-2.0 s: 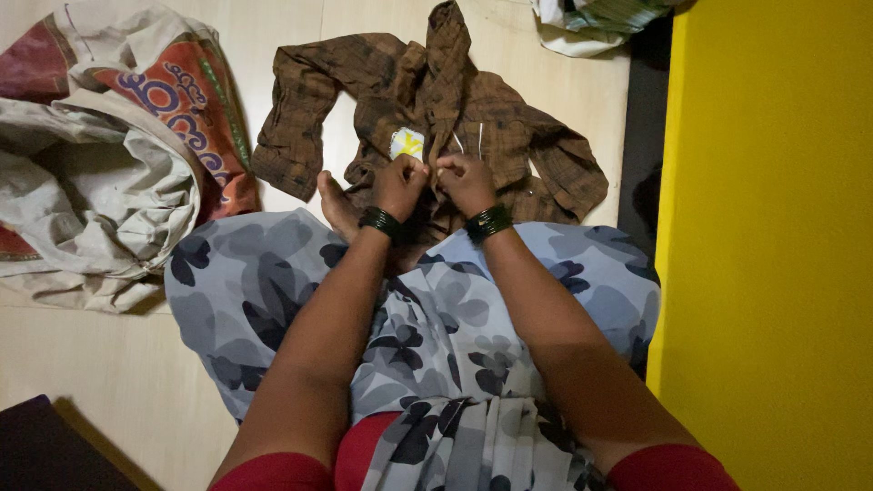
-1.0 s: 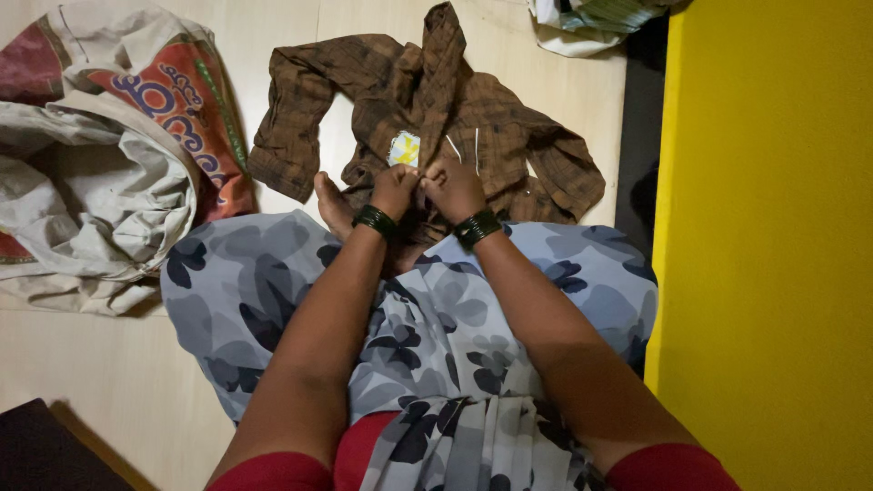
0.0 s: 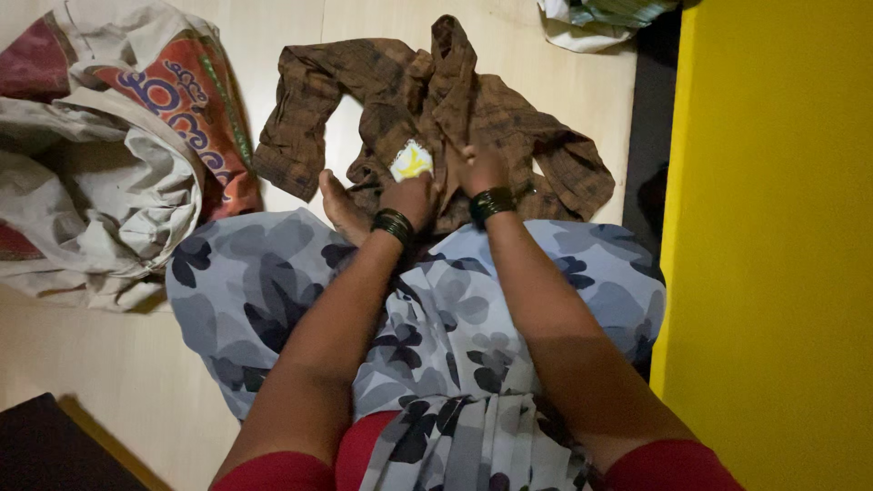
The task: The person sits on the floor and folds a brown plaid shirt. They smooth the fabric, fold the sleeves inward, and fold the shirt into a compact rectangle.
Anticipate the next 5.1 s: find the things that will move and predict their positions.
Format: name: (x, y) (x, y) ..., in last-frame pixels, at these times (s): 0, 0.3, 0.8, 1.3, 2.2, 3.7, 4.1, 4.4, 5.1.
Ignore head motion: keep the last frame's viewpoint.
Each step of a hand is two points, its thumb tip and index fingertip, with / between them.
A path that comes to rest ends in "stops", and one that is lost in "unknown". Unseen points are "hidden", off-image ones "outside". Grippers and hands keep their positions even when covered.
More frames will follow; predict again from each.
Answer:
left hand: (431, 191)/(425, 188) (420, 167)/(425, 162) (420, 162)/(400, 156) (409, 137)/(410, 140) (426, 147)/(424, 154) (435, 153)/(434, 139) (419, 146)/(415, 146) (423, 156)/(416, 150) (426, 150)/(420, 144)
right hand: (459, 160)/(471, 134) (459, 159)/(460, 157) (461, 157)/(454, 157) (462, 143)/(461, 143) (457, 143)/(448, 147) (445, 154)/(452, 120) (447, 154)/(452, 128) (458, 154)/(457, 152) (458, 156)/(453, 145)

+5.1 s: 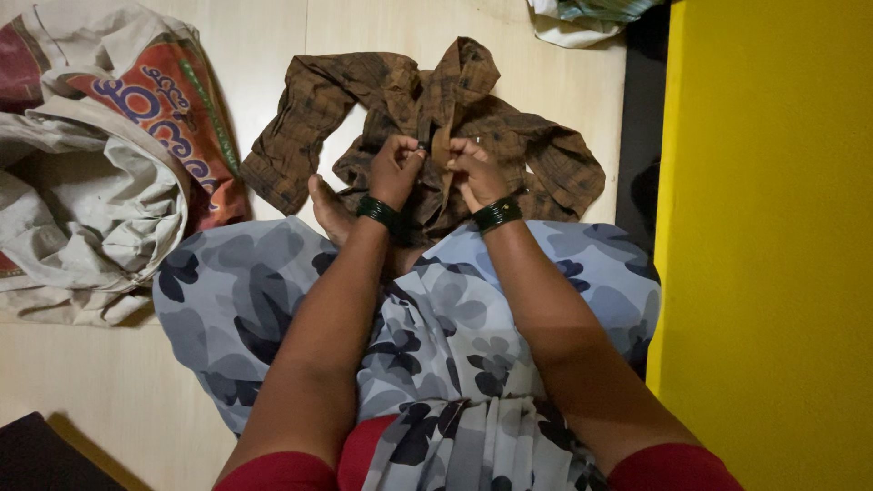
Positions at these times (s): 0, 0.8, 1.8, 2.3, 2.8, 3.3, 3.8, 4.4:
right hand: (453, 159)/(448, 148) (446, 154)/(443, 148) (438, 159)/(444, 157) (439, 158)/(446, 152) (447, 157)/(442, 150) (442, 162)/(436, 157) (435, 166)/(439, 161) (432, 161)/(432, 161)

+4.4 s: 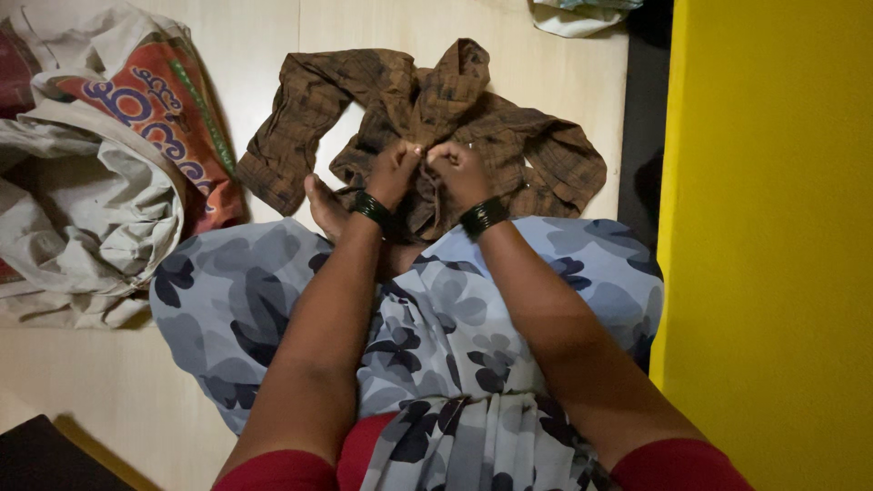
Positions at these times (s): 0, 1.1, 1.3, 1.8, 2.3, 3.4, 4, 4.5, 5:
brown plaid shirt: (431, 130) (440, 144) (435, 149) (433, 149) (428, 145) (428, 139) stops
left hand: (418, 150)/(418, 158) (420, 134)/(428, 119) (410, 156)/(411, 149) (411, 160)/(416, 147) (413, 144)/(408, 144) (411, 144)/(401, 142) (405, 147)/(400, 148) (421, 158)/(414, 158) (412, 160)/(407, 160)
right hand: (430, 157)/(430, 157) (461, 153)/(460, 147) (453, 151)/(450, 146) (453, 150)/(450, 143) (445, 142)/(444, 139) (435, 165)/(425, 160) (428, 165)/(428, 158) (430, 153)/(431, 155) (428, 161)/(426, 157)

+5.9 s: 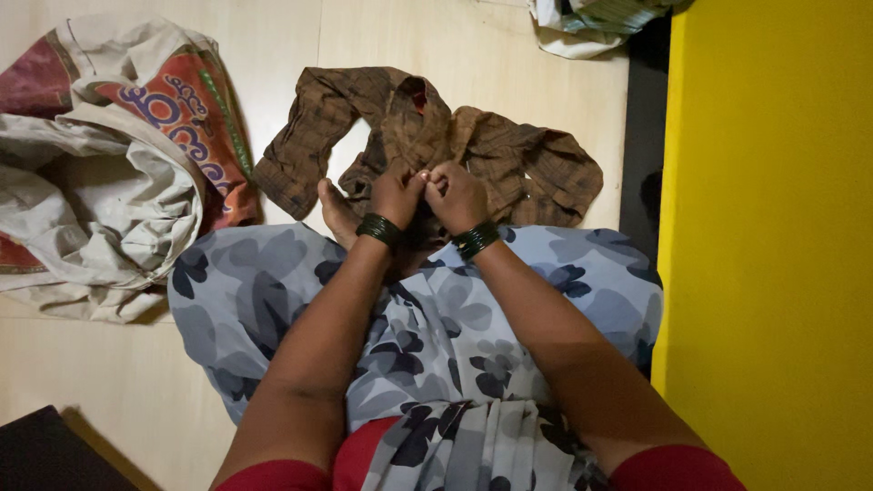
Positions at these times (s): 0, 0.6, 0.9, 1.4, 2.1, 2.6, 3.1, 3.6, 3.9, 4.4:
brown plaid shirt: (434, 147) (433, 147) (433, 146) (433, 146) (432, 153) (432, 173) (439, 202) (436, 99) (442, 203) outside
left hand: (423, 175)/(411, 176) (419, 170)/(412, 176) (425, 168)/(421, 173) (430, 174)/(424, 173) (430, 182)/(426, 173) (352, 107)/(339, 91) (385, 148)/(404, 90) (199, 40)/(182, 38) (156, 203)/(153, 175) outside
right hand: (428, 181)/(434, 177) (427, 174)/(431, 173) (438, 175)/(443, 177) (438, 177)/(445, 173) (451, 168)/(447, 176) (525, 128)/(523, 115) (495, 174)/(497, 125) (630, 101)/(642, 89) (723, 177)/(725, 175) outside

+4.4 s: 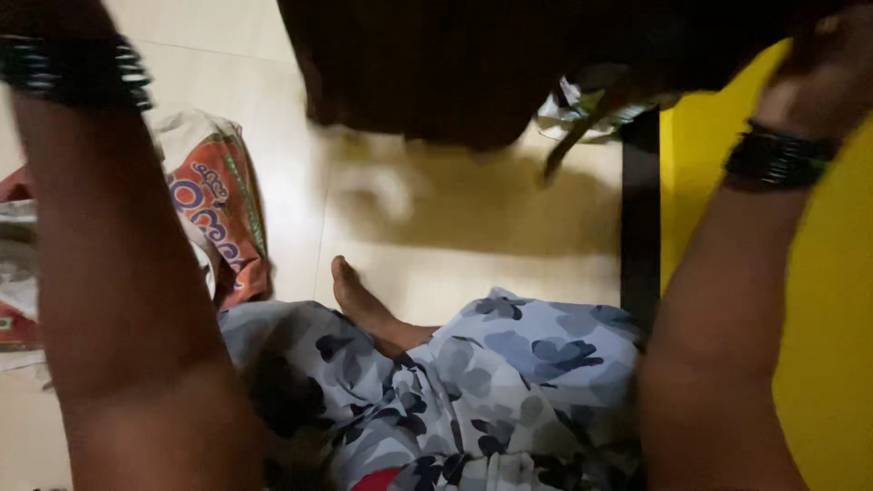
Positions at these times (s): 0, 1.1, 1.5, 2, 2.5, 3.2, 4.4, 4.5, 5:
brown plaid shirt: (457, 61) (440, 114) (440, 114) (440, 114) (440, 114) (440, 114) (440, 114) (440, 114) (436, 147)
left hand: (145, 21)/(142, 21) (244, 286)/(233, 271) (234, 291)/(227, 274) (231, 342)/(239, 329) (108, 363)/(137, 335) (426, 342)/(424, 322) (422, 316)/(412, 315) (422, 311)/(415, 309) (400, 267)/(385, 251)
right hand: outside (432, 289)/(436, 270) (418, 319)/(444, 299) (447, 276)/(477, 260) (488, 274)/(515, 258) (478, 284)/(506, 260) (473, 230)/(485, 229) (481, 222)/(497, 209) (432, 284)/(426, 276)

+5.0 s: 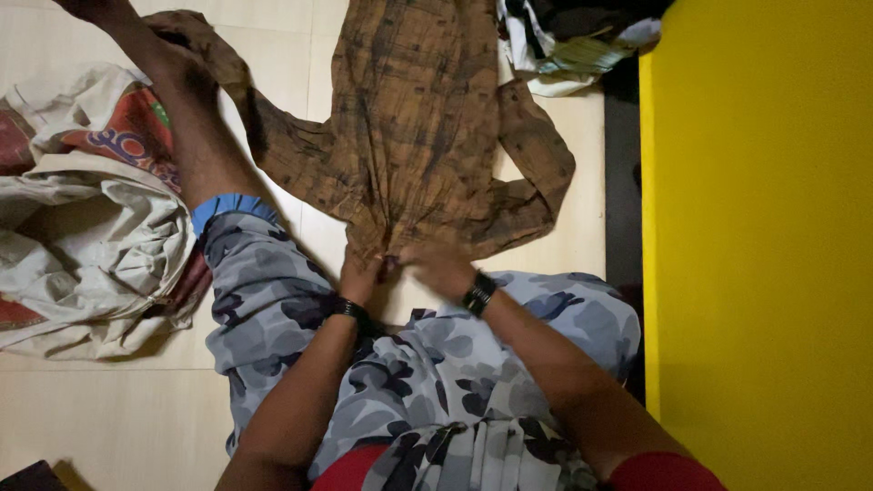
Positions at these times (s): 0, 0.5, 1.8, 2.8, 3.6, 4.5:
brown plaid shirt: (416, 130) (416, 143) (423, 164) (412, 165) (417, 175) (426, 171)
left hand: (382, 256)/(366, 240) (350, 251)/(315, 236) (399, 276)/(384, 228) (367, 269)/(364, 257) (370, 271)/(351, 258) (372, 270)/(354, 247)
right hand: (413, 274)/(408, 265) (508, 223)/(516, 195) (537, 212)/(535, 207) (566, 125)/(586, 100) (529, 137)/(543, 129) (564, 184)/(604, 160)

